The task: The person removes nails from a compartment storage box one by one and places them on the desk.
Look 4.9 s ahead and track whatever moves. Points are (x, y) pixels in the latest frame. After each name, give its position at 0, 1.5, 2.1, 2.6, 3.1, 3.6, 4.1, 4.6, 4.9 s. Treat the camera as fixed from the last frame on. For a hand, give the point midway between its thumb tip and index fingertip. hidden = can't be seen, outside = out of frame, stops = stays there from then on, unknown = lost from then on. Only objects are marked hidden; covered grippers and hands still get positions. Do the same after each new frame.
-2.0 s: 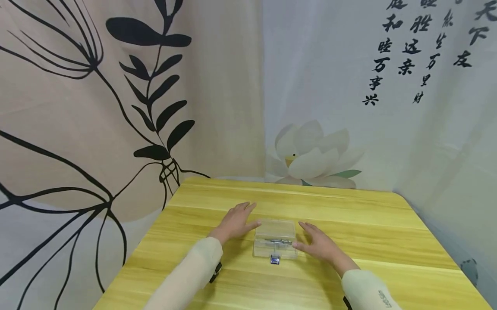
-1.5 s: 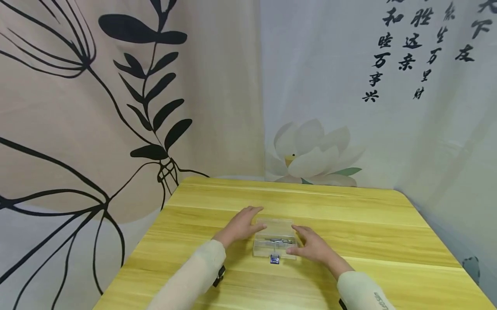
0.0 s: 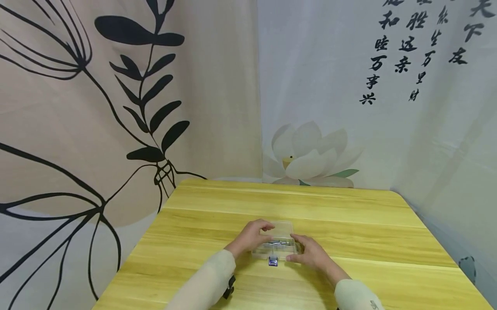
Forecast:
thin metal nail: hidden hidden hidden hidden hidden (274, 244) (273, 234) (253, 224) (239, 225)
left hand: (269, 232) (265, 241) (267, 242) (267, 243) (267, 243) (267, 242) (267, 234) (247, 224) (234, 225)

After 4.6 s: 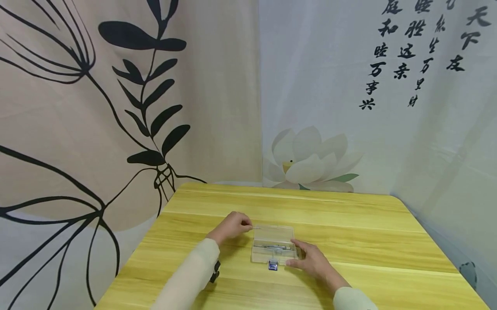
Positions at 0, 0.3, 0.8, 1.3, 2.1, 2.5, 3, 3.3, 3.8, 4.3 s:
thin metal nail: (254, 228) (239, 229) (233, 234) stops
left hand: (247, 228) (234, 229) (228, 233) (227, 236) (231, 227) (240, 222) (251, 222) (259, 226) (267, 235) (270, 242)

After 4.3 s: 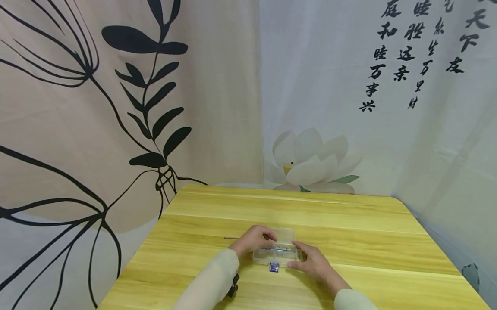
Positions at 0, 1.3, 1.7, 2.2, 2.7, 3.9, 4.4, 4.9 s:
thin metal nail: hidden hidden hidden hidden (278, 249) (275, 239) (272, 241) (252, 231)
left hand: (272, 243) (272, 249) (271, 249) (271, 250) (271, 251) (268, 240) (264, 241) (244, 229)

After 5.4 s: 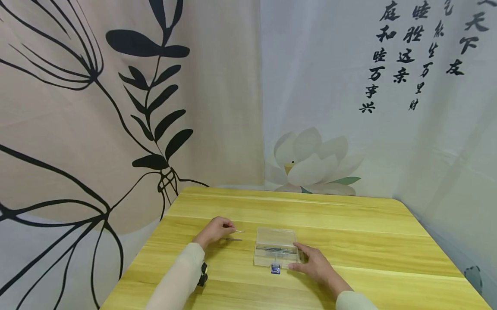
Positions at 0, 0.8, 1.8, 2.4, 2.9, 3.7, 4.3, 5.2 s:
left hand: (230, 230) (229, 234) (229, 234) (240, 227) (256, 227) (269, 239) (273, 246) (274, 250)

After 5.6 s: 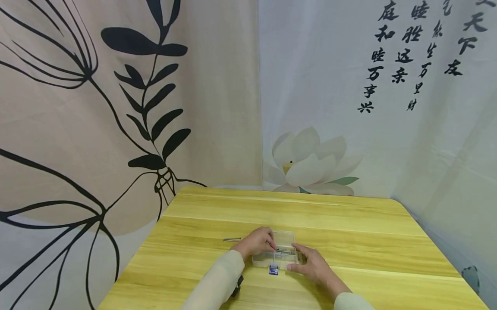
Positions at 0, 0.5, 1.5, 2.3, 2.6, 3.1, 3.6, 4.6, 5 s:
thin metal nail: hidden (278, 251) (274, 246) (263, 233) (252, 231) (235, 232) (232, 235) stops
left hand: (272, 252) (271, 252) (269, 245) (256, 231) (246, 227) (230, 228) (226, 232) (228, 230) (237, 228)

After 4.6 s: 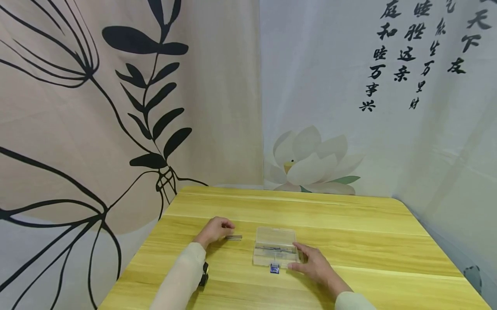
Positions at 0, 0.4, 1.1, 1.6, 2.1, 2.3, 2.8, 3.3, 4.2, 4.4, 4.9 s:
left hand: (230, 229) (238, 227) (254, 227) (261, 231) (266, 234) (268, 236) (271, 242) (271, 245) (270, 248) stops

